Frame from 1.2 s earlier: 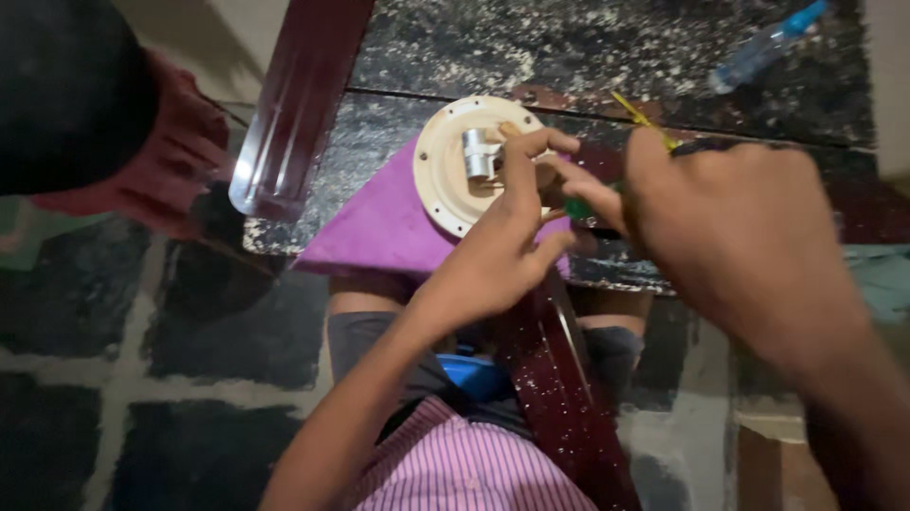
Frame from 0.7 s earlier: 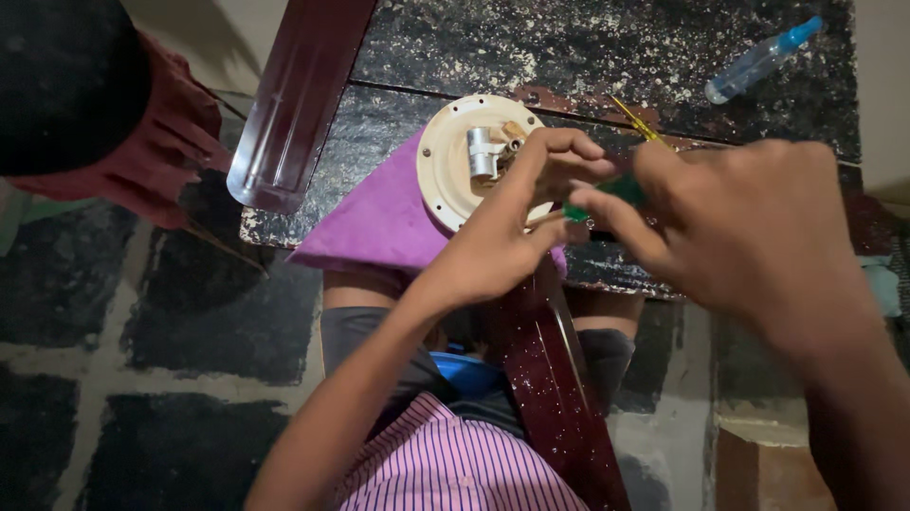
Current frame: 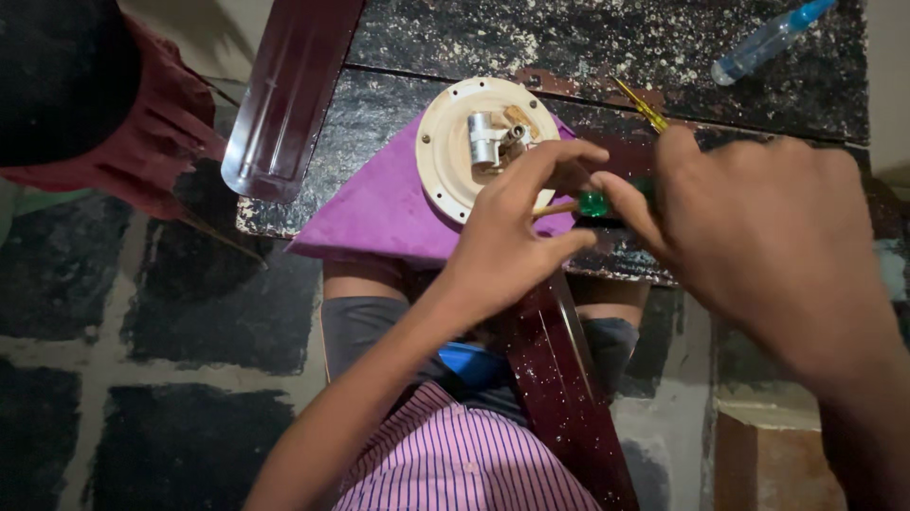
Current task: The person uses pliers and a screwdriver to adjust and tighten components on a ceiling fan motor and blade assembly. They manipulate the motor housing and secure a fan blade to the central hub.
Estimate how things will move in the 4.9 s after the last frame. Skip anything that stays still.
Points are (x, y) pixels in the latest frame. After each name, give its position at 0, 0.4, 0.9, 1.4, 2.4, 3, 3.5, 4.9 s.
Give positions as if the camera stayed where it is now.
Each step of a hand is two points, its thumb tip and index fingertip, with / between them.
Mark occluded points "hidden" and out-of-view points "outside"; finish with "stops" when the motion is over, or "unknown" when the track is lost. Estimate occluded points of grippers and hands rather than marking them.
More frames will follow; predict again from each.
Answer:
green-handled screwdriver with yellow shaft: (591, 204) (582, 184) (606, 175) (577, 203) (587, 203) (543, 176) (565, 172) (548, 227)
fan motor shaft with silver capacitor: (495, 139) (495, 139) (495, 139) (495, 139) (495, 139) (482, 151) (476, 149) (480, 158)
left hand: (583, 238)/(593, 156) (558, 200)/(591, 117) (568, 200)/(605, 110) (564, 231)/(603, 138) (454, 139)/(427, 64) (507, 173)/(480, 133) (502, 174)/(472, 135) (488, 232)/(473, 137)
right hand: (616, 201)/(698, 190) (600, 214)/(652, 166) (589, 204)/(648, 157) (594, 200)/(662, 193) (644, 122)/(600, 179) (599, 126)/(571, 72) (614, 130)/(651, 124) (590, 228)/(578, 257)

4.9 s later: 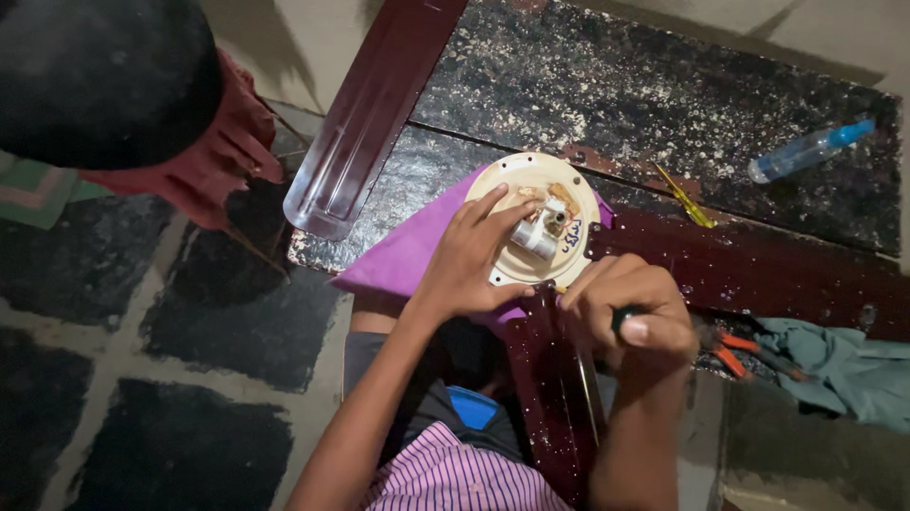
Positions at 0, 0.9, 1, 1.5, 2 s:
green-handled screwdriver with yellow shaft: (604, 311) (766, 290) (859, 272) (783, 215) (705, 188)
fan motor shaft with silver capacitor: (539, 230) (540, 227) (539, 227) (554, 230) (558, 237)
right hand: (650, 322)/(629, 343) outside/(888, 340) outside (866, 208)/(902, 219) (760, 205)/(786, 190)

